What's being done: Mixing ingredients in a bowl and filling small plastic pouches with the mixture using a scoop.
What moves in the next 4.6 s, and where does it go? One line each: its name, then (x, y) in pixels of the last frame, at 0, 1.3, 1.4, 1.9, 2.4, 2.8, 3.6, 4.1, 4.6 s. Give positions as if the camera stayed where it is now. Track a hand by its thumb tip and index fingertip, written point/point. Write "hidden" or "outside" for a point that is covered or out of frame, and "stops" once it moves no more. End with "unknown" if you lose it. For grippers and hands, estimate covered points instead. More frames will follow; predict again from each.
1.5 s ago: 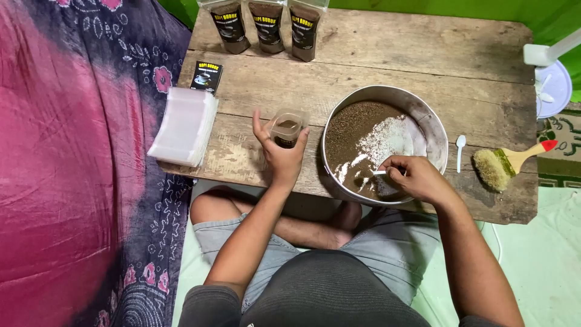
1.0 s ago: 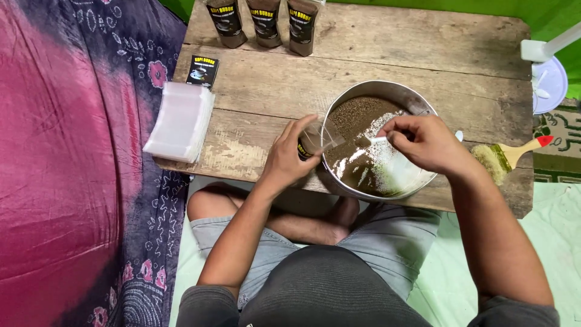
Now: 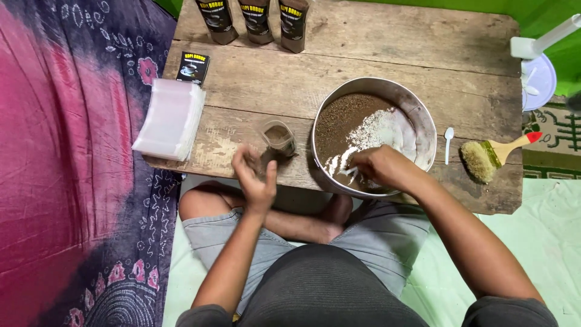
open clear coffee pouch with black label: (279, 142) (279, 142) (279, 142) (279, 142) (279, 142) (279, 142) (311, 145) (306, 147) (281, 133)
small white plastic spoon: (350, 170) (360, 175) (372, 170) (359, 179) (366, 169) (374, 163) (372, 135) (313, 136) hidden
left hand: (273, 161)/(244, 147) (322, 168)/(312, 136) (321, 170)/(311, 139) (326, 170)/(312, 138) (317, 162)/(310, 139) (314, 148)/(249, 125) (315, 160)/(306, 111) (315, 161)/(304, 110) (303, 144)/(273, 106)
right hand: (360, 168)/(352, 168) (371, 180)/(365, 177) (385, 173)/(381, 170) (367, 181)/(366, 183) (377, 170)/(372, 172) (387, 164)/(383, 166) (387, 135)/(380, 135) (333, 135)/(327, 134) (397, 156)/(388, 149)

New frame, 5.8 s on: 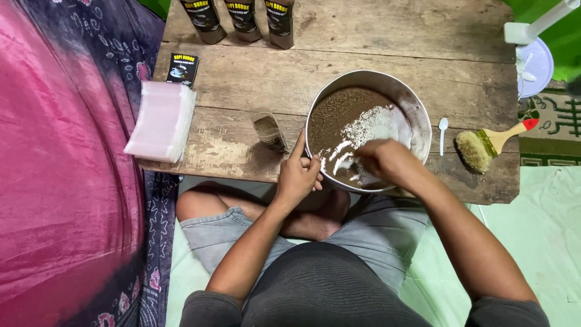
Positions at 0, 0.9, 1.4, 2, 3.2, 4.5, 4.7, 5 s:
open clear coffee pouch with black label: (269, 133) (269, 133) (269, 133) (269, 133) (269, 133) (273, 126) (287, 137) (300, 143)
round metal bowl of brown powder: (368, 132) (369, 124) (367, 121) (369, 125) (366, 116) (371, 124) stops
small white plastic spoon: hidden (355, 139) (356, 152) (341, 143) (351, 169) (356, 155) (357, 154) (363, 145)
left hand: (315, 159)/(304, 130) (314, 164)/(299, 132) (313, 164)/(296, 133) (315, 166)/(299, 133) (318, 163)/(297, 132) (291, 136)/(260, 102) (295, 149)/(283, 112) (304, 158)/(298, 117)
right hand: (366, 164)/(360, 163) (375, 137)/(363, 133) (363, 158)/(363, 166) (362, 140)/(351, 141) (360, 167)/(360, 170) (368, 155)/(363, 155) (368, 154)/(363, 154) (377, 144)/(369, 145)

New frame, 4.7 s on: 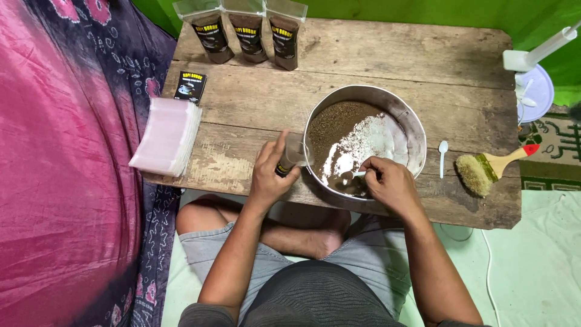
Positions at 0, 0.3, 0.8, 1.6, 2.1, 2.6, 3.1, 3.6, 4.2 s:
open clear coffee pouch with black label: (290, 155) (303, 161) (298, 163) (300, 168) (324, 182) (322, 197) (324, 225) (301, 217) (300, 239)
small white plastic spoon: (359, 174) (365, 165) hidden hidden hidden hidden hidden (365, 216) (365, 216)
left hand: (298, 167)/(287, 131) (306, 176)/(301, 137) (307, 177)/(296, 132) (328, 182)/(284, 152) (343, 210)/(301, 167) (335, 216)/(297, 188) (339, 258)/(310, 184) (321, 232)/(308, 186) (305, 266)/(322, 226)
right hand: (369, 173)/(364, 173) (378, 164)/(370, 164) (315, 149)/(314, 151) (322, 188)/(322, 150) (369, 190)/(394, 206) (369, 231)/(380, 231) (332, 254)/(326, 189) (320, 250)/(348, 256) (326, 235)/(317, 204)

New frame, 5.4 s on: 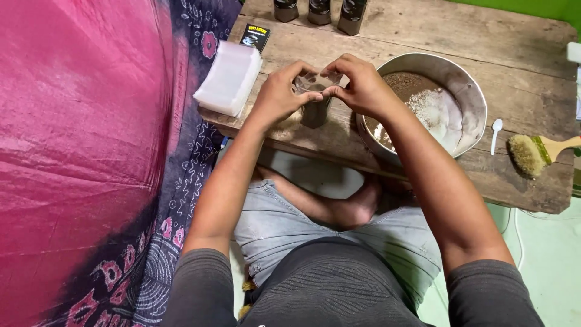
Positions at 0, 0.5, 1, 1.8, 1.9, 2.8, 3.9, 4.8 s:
open clear coffee pouch with black label: (316, 98) (316, 100) (315, 103) (314, 99) (313, 96) (307, 86) stops
round metal bowl of brown powder: (424, 109) (424, 109) (424, 109) (424, 109) (424, 109) (424, 105) (418, 98) (445, 121)
small white plastic spoon: (418, 138) (418, 138) (418, 138) (418, 138) (419, 136) (426, 125) (517, 134) hidden
left hand: (320, 100)/(314, 76) (311, 81)/(307, 78) (303, 76)/(289, 38) (333, 121)/(295, 73) (326, 118)/(299, 81) (360, 113)/(348, 98) (356, 118)/(351, 93) (347, 111)/(359, 110)
right hand: (324, 93)/(326, 76) (330, 81)/(332, 80) (338, 79)/(336, 78) (336, 98)/(336, 81) (373, 98)/(372, 84) (422, 138)/(421, 131) (481, 139)/(483, 125) (485, 159)/(497, 148)

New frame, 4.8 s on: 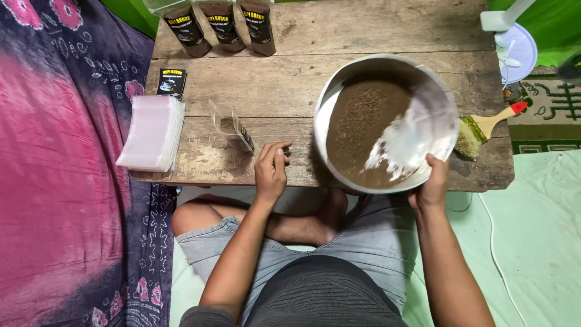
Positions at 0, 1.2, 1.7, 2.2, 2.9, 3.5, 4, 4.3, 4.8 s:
round metal bowl of brown powder: (386, 124) (370, 116) (358, 125) (350, 149) (362, 124) (380, 131) (375, 126) (376, 122) (373, 126)
left hand: (279, 148)/(292, 143) (275, 150)/(286, 145) (268, 150)/(274, 139) (274, 149)/(283, 132) (302, 161)/(287, 138) (283, 158)/(283, 135) (280, 157)/(281, 135) (278, 155)/(280, 133) (282, 157)/(286, 135)
right hand: (430, 157)/(440, 141) (411, 143)/(431, 130) (409, 138)/(414, 124) (401, 149)/(401, 130) (421, 143)/(435, 120) (441, 139)/(442, 122) (430, 139)/(433, 123) (435, 134)/(438, 117) (429, 141)/(435, 122)

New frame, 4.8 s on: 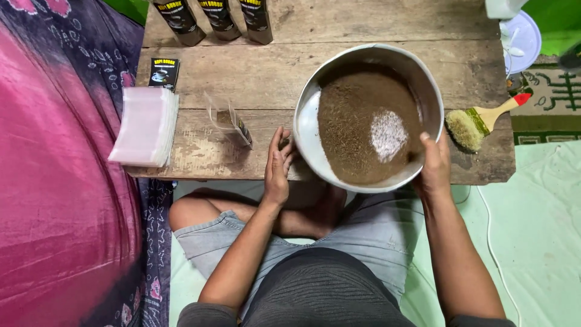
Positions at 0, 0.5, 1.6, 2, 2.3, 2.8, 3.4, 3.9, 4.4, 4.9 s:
round metal bowl of brown powder: (369, 118) (355, 138) (363, 102) (351, 90) (356, 114) (356, 112) (352, 109) stops
small white plastic spoon: (435, 133) (435, 133) (435, 133) (435, 133) (429, 124) (430, 126) (335, 118) (323, 140) (340, 151) (322, 118)
left hand: (275, 152)/(279, 128) (271, 150)/(278, 127) (305, 151)/(286, 120) (288, 121)/(283, 96) (297, 101)/(304, 80) (296, 115)/(287, 98) (292, 114)/(289, 91) stops
right hand: (425, 133)/(432, 113) (413, 143)/(418, 123) (407, 131)/(429, 117) (410, 154)/(413, 137) (425, 143)/(435, 134) (435, 141)/(440, 139) (361, 115)/(361, 115) (350, 126)/(335, 129) (354, 147)/(355, 148) (345, 121)/(349, 121)

